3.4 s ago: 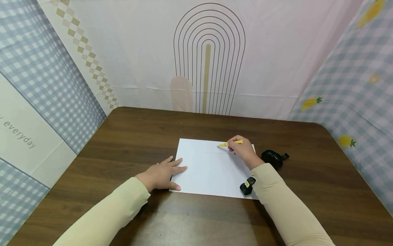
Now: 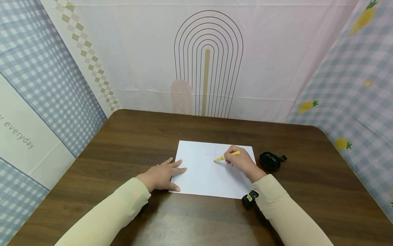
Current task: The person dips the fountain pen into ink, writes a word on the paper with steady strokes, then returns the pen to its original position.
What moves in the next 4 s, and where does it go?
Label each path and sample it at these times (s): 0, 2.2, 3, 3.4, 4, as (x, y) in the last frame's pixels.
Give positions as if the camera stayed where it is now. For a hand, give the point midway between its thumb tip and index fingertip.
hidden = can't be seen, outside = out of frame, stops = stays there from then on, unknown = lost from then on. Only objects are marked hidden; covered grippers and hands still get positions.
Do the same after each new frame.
yellow pen: (227, 156) (223, 164) (227, 160) (229, 156) (229, 152)
right hand: (227, 156) (223, 164) (226, 159) (228, 155) (228, 151)

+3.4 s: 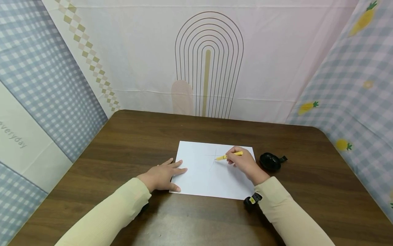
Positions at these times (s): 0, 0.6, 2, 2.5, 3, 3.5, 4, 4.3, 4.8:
yellow pen: (229, 156) (230, 153) (230, 154) (232, 157) (235, 159) (239, 162) (243, 164) (244, 165) (246, 166)
right hand: (228, 155) (228, 152) (230, 155) (233, 157) (235, 159) (239, 162) (242, 164) (244, 165) (246, 166)

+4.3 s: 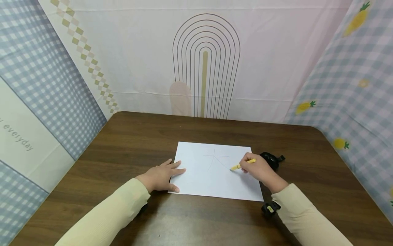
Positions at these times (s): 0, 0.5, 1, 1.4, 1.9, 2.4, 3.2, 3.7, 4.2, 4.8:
yellow pen: (243, 165) (244, 166) (245, 166) (251, 160) (258, 157) (262, 156) (272, 155) (279, 155) (283, 155) (285, 156)
right hand: (242, 164) (244, 165) (244, 164) (249, 159) (256, 156) (260, 153) (269, 152) (276, 150) (282, 150) (287, 150)

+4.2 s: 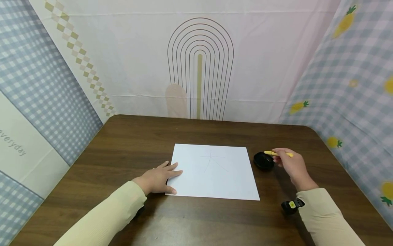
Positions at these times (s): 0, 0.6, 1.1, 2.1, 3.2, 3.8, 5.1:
yellow pen: (278, 154) (280, 155) (280, 155) (282, 158) (283, 161) (281, 163) (279, 165)
right hand: (277, 149) (281, 149) (281, 152) (285, 158) (284, 161) (283, 163) (281, 165)

